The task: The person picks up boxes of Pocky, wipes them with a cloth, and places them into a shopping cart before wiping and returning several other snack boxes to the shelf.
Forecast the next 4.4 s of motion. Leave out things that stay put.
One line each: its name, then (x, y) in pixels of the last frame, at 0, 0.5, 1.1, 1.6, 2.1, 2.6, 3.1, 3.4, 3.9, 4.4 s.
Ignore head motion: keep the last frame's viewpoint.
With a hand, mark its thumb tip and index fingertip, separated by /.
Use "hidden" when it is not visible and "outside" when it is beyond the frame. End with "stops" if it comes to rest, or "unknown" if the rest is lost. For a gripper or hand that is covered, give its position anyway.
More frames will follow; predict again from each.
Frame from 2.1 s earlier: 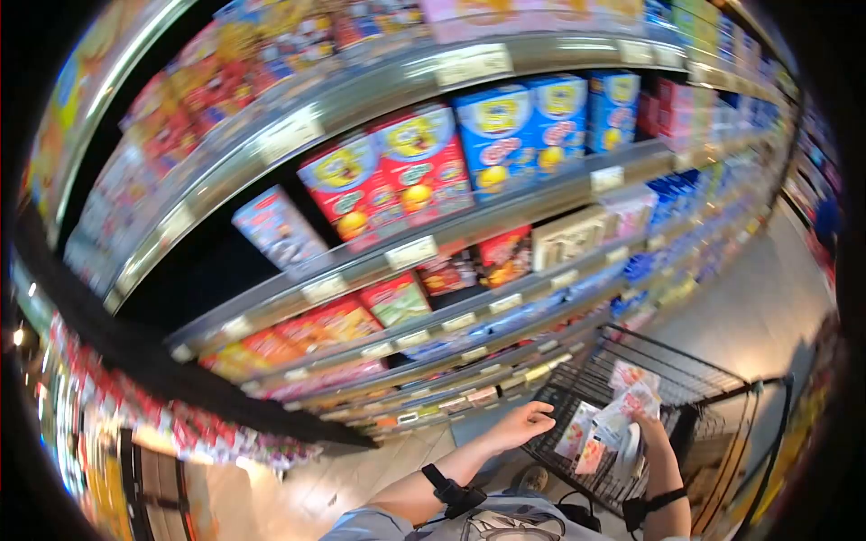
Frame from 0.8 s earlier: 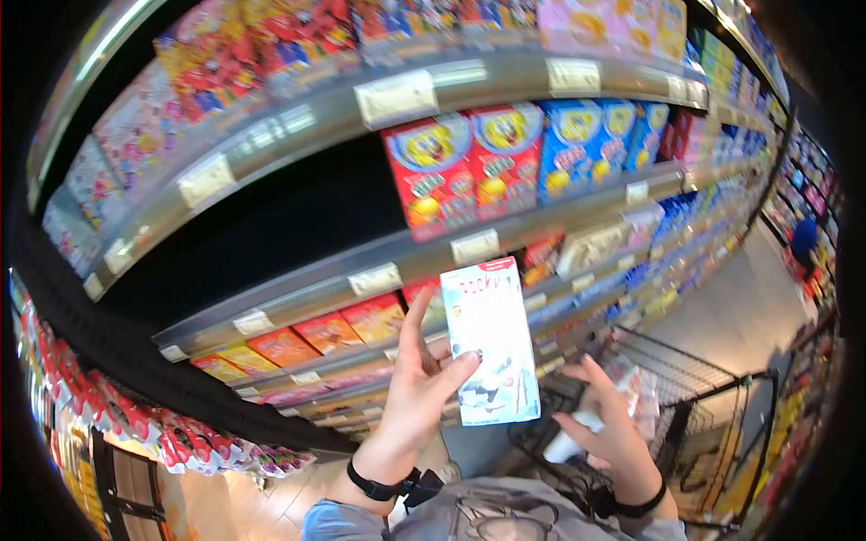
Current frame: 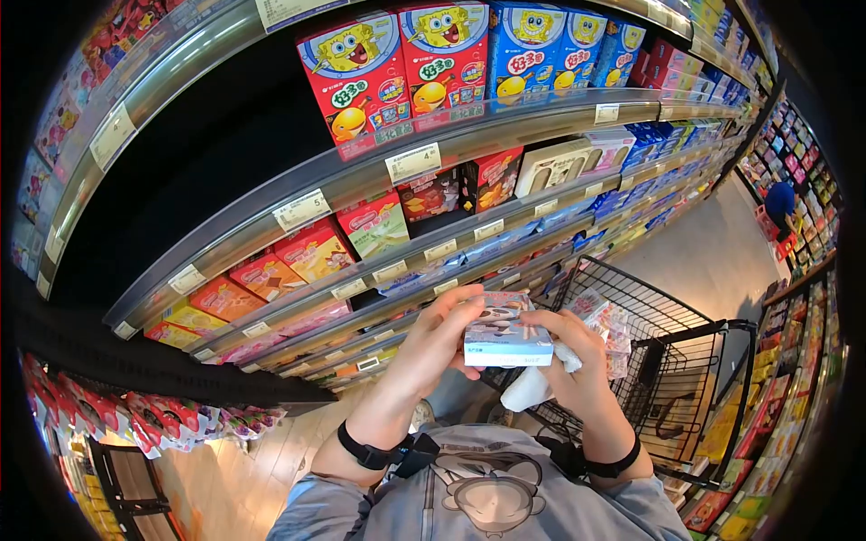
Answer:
light blue panda Pocky box: (507, 329) (504, 326) (503, 298) (501, 291) (500, 278) (489, 272) (483, 269) stops
left hand: (475, 299)/(485, 290) (473, 296)/(482, 292) (486, 308)/(449, 245) (491, 305)/(460, 248) (503, 326)/(483, 266) (436, 287)/(488, 274) (433, 280)/(488, 266) (433, 280)/(484, 267) stops
right hand: (533, 356)/(528, 318) (530, 349)/(524, 312) (541, 361)/(532, 310) (531, 348)/(526, 308) (507, 361)/(518, 305) stops

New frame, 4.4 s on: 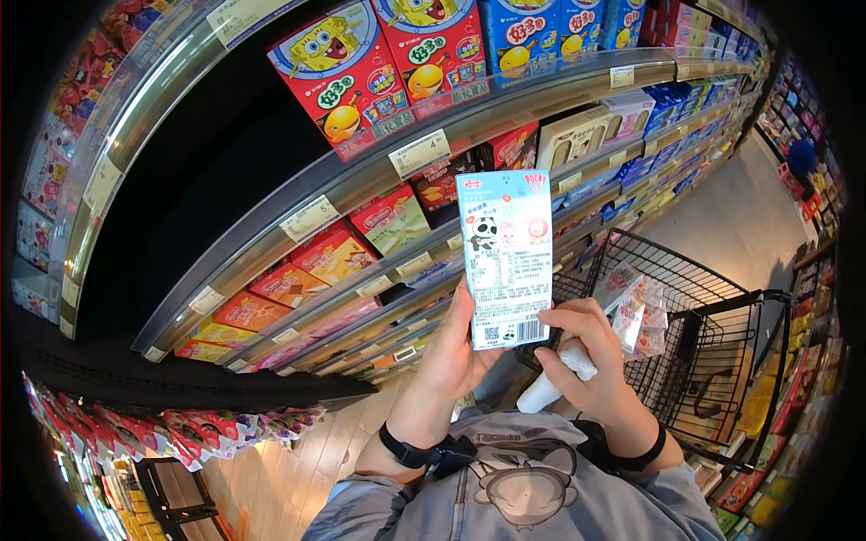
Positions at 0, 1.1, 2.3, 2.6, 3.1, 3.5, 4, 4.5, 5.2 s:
white cloth: (555, 379) (560, 388) (568, 393) (564, 393) stops
right hand: (541, 358)/(545, 318) (544, 367)/(550, 327) (554, 369)/(561, 334) (551, 369)/(556, 338) (550, 373)/(548, 347) stops

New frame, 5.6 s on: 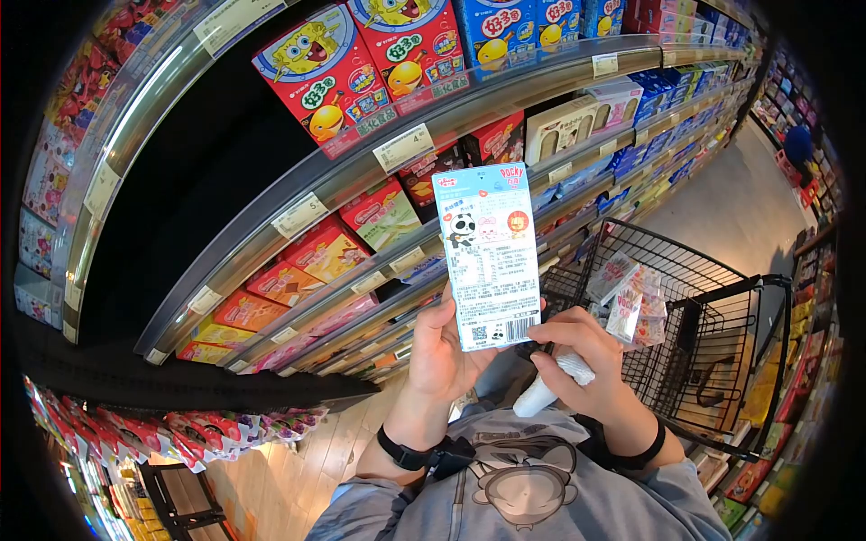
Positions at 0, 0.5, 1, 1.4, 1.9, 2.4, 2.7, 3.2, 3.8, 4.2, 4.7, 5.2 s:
light blue panda Pocky box: (489, 256) (490, 254) (492, 253) (496, 253) (494, 256) (493, 264) (499, 267) stops

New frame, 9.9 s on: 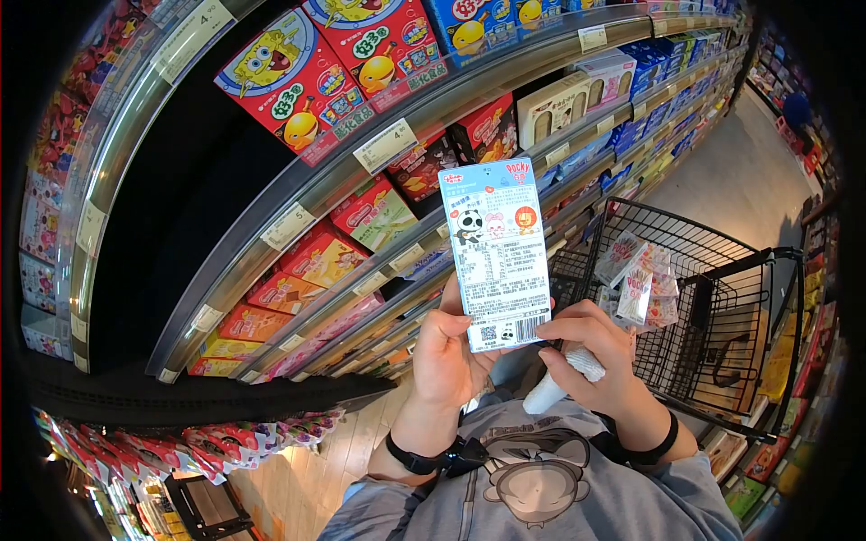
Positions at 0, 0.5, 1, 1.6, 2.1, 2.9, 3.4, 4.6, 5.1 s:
light blue panda Pocky box: (497, 253) (497, 255) (497, 258) (496, 270) (471, 279) (406, 298) (414, 337) (578, 386) (577, 372)
white cloth: (562, 380) (560, 382) (560, 385) (556, 396) (529, 401) (459, 429) (480, 454) (624, 453) (625, 439)
right hand: (543, 358)/(543, 331) (544, 358)/(541, 333) (544, 360)/(541, 335) (543, 370)/(540, 349) (516, 377)/(511, 357) (450, 402)/(437, 385) (467, 428)/(457, 415) (603, 452)/(595, 371) (607, 437)/(593, 365)

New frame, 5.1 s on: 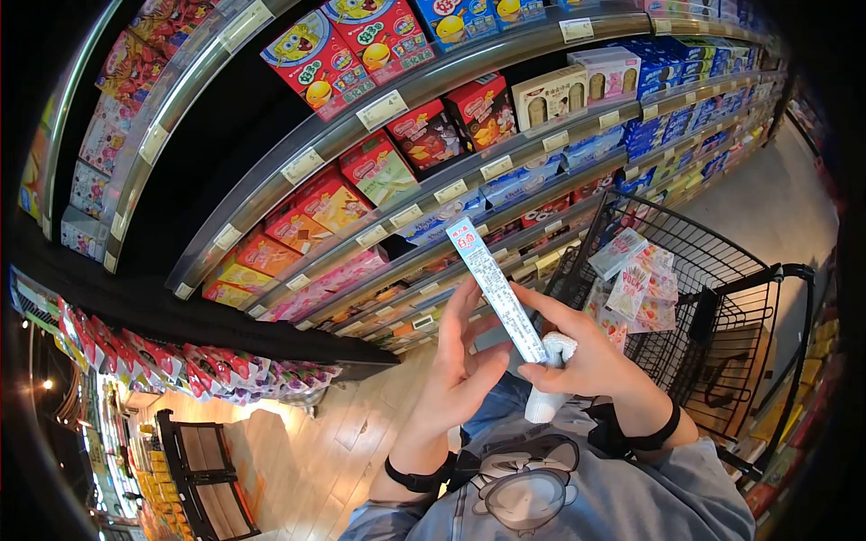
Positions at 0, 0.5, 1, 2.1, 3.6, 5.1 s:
light blue panda Pocky box: (498, 292) (510, 278) (616, 254) hidden hidden hidden
white cloth: (548, 381) (578, 354) (629, 305) (385, 178) (499, 190) (551, 222)
red SpongeBob snack box: (318, 65) (318, 65) (318, 65) (317, 64) (468, 159) (519, 192)
left hand: (502, 356)/(472, 281) (505, 341)/(476, 285) (496, 297)/(505, 274) (305, 94)/(267, 71) (418, 143)/(417, 132) (475, 149)/(492, 156)
right hand: (529, 374)/(517, 290) (574, 316)/(557, 299) (658, 298)/(667, 288) (385, 149)/(383, 118) (490, 221)/(484, 102) (538, 219)/(536, 150)

